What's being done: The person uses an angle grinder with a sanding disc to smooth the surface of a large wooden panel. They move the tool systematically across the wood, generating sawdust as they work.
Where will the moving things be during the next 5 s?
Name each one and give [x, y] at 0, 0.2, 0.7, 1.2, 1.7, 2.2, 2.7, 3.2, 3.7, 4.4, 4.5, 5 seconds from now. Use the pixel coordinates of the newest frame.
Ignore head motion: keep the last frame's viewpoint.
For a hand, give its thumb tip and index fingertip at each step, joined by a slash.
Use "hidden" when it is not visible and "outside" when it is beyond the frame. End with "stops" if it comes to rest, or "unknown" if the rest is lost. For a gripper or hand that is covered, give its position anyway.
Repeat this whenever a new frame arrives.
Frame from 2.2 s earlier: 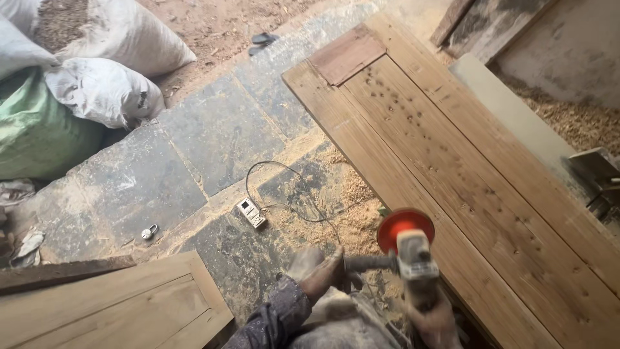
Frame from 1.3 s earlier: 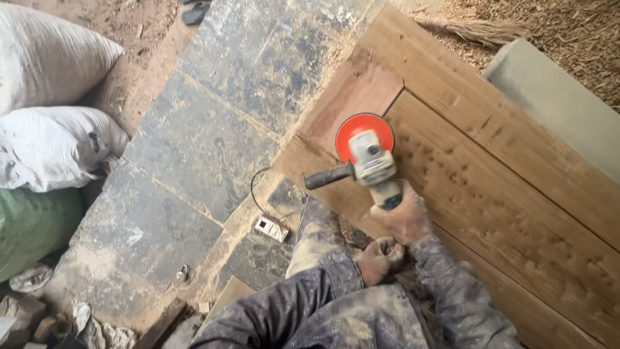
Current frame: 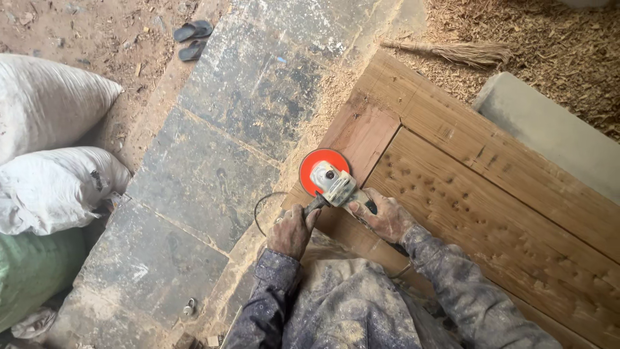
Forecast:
angle grinder with orange sanding disc: [335, 185] [338, 183] [339, 178] [338, 170] [380, 95] [364, 96] [371, 101] [378, 99] [409, 118] [400, 104] [402, 102] [424, 133]
left hand: [317, 215]/[299, 219] [321, 214]/[301, 219] [324, 211]/[304, 215] [325, 200]/[307, 208] [349, 117]/[337, 113] [344, 108]/[322, 117] [348, 117]/[325, 122] [335, 117]/[354, 106] [373, 129]/[377, 118] [344, 117]/[377, 108] [354, 115]/[381, 105] [378, 137]/[393, 136]
right hand: [353, 207]/[364, 194] [357, 205]/[366, 191] [358, 198]/[369, 185] [357, 185]/[370, 173] [398, 108]/[401, 122] [382, 110]/[383, 128] [386, 112]/[385, 133] [392, 115]/[393, 136] [424, 135]/[423, 148] [413, 118]/[410, 138] [417, 116]/[413, 134] [439, 149]/[426, 164]

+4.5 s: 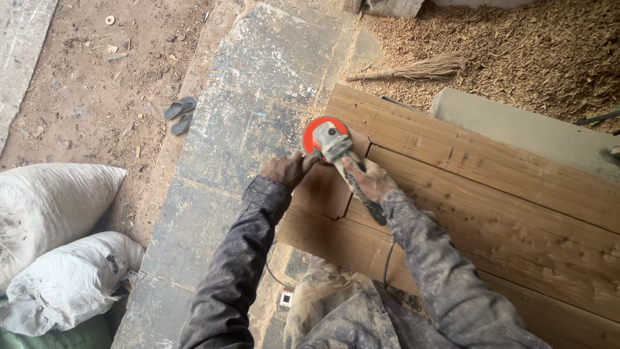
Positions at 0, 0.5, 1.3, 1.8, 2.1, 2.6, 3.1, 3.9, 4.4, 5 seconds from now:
angle grinder with orange sanding disc: [334, 145] [364, 168] [347, 239] [351, 174] [350, 176] [315, 153] [381, 156] [329, 239] [357, 171] [319, 233]
left hand: [293, 168]/[316, 152] [323, 181]/[339, 176] [320, 260]/[315, 254] [294, 210]/[329, 182] [307, 196]/[331, 182] [268, 184]/[302, 160] [350, 171]/[342, 161] [309, 266]/[298, 260] [304, 214]/[337, 178] [307, 264]/[294, 261]
right hand: [346, 159]/[356, 171] [375, 187]/[377, 196] [360, 263]/[381, 249] [363, 191]/[380, 192] [362, 196]/[373, 199] [333, 169]/[343, 179] [389, 169]/[389, 183] [343, 260]/[359, 237] [372, 191]/[380, 197] [335, 256]/[347, 235]

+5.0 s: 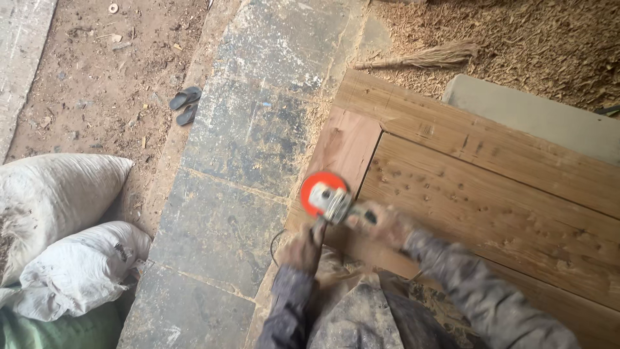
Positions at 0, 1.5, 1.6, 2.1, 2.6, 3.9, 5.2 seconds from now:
angle grinder with orange sanding disc: [333, 203] [327, 223] [338, 234] [294, 214] [352, 229] [376, 152] [311, 203]
left hand: [320, 234]/[306, 232] [311, 265]/[304, 248] [323, 265]/[302, 252] [259, 245]/[279, 223] [340, 250]/[320, 256] [336, 200]/[353, 169] [304, 228]/[291, 238]
right hand: [351, 222]/[362, 205] [346, 244]/[362, 228] [354, 255]/[371, 237] [309, 234]/[327, 225] [369, 254]/[385, 238] [393, 176]/[394, 165] [328, 216]/[336, 205]

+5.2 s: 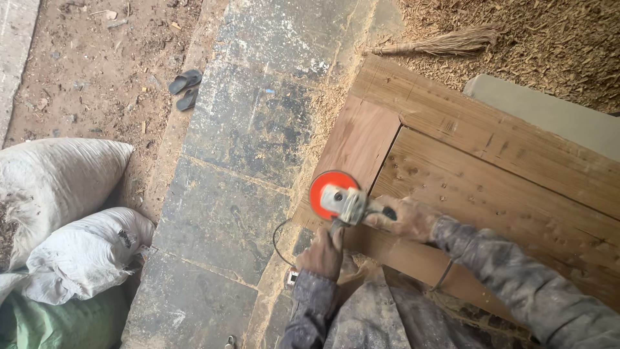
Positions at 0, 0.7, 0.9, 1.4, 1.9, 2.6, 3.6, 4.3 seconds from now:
angle grinder with orange sanding disc: [349, 204] [400, 159] [371, 198] [426, 123] [365, 220] [396, 98] [367, 246] [467, 286]
left hand: [343, 230]/[328, 240] [377, 201]/[379, 192] [365, 228]/[348, 231] [412, 152]/[394, 145] [358, 248]/[346, 243] [345, 132]/[379, 110] [351, 264]/[327, 257] [444, 297]/[430, 280]
right hand: [371, 219]/[375, 205] [430, 175]/[425, 175] [399, 215]/[399, 201] [456, 137]/[455, 135] [396, 240]/[398, 228] [414, 114]/[420, 124] [388, 278]/[394, 260] [474, 320]/[468, 316]

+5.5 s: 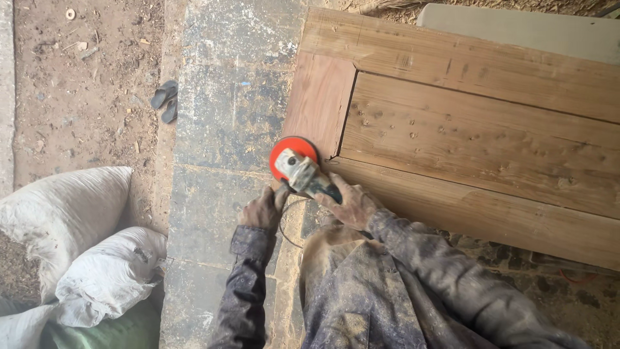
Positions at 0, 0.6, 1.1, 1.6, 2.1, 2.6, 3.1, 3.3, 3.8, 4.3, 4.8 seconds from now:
angle grinder with orange sanding disc: [300, 172] [329, 183] [382, 191] [466, 198] [484, 214] [343, 196] [328, 198] [367, 203] [463, 230] [380, 216] [295, 202]
left hand: [283, 194]/[273, 202] [316, 205]/[296, 211] [361, 207]/[341, 210] [440, 204]/[417, 199] [451, 225]/[426, 214] [328, 219]/[311, 217] [314, 224]/[296, 219] [351, 222]/[331, 217] [442, 245]/[422, 227] [363, 237]/[341, 231] [286, 225]/[276, 237]
right hand: [318, 199]/[332, 174] [351, 215]/[365, 194] [402, 223]/[410, 200] [484, 233]/[480, 218] [507, 251]/[497, 234] [367, 225]/[379, 201] [352, 231]/[362, 203] [388, 238]/[396, 209] [477, 268]/[474, 252] [402, 252]/[401, 227] [318, 229]/[329, 199]

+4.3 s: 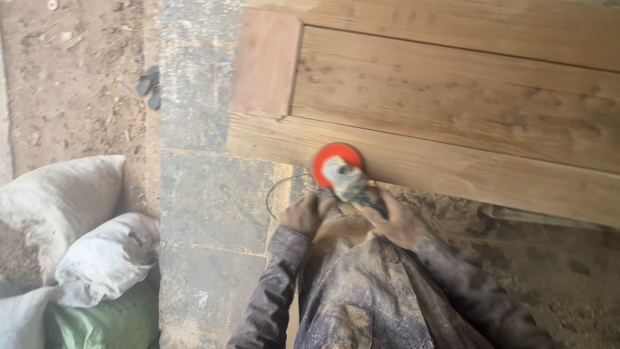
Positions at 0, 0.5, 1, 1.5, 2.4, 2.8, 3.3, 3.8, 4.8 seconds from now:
angle grinder with orange sanding disc: [348, 180] [261, 173] [318, 178] [437, 188] [359, 167] [266, 142] [275, 140] [340, 148] [424, 161]
left hand: [333, 203]/[314, 201] [252, 197]/[246, 211] [292, 209]/[301, 199] [414, 205]/[395, 195] [343, 188]/[327, 190] [258, 162]/[250, 169] [260, 159]/[247, 164] [320, 165]/[304, 163] [393, 170]/[382, 163]
right hand: [366, 211]/[371, 189] [283, 197]/[298, 169] [338, 206]/[349, 175] [456, 221]/[453, 210] [379, 197]/[384, 175] [288, 166]/[304, 145] [288, 167]/[311, 151] [348, 177]/[366, 161] [437, 188]/[427, 179]

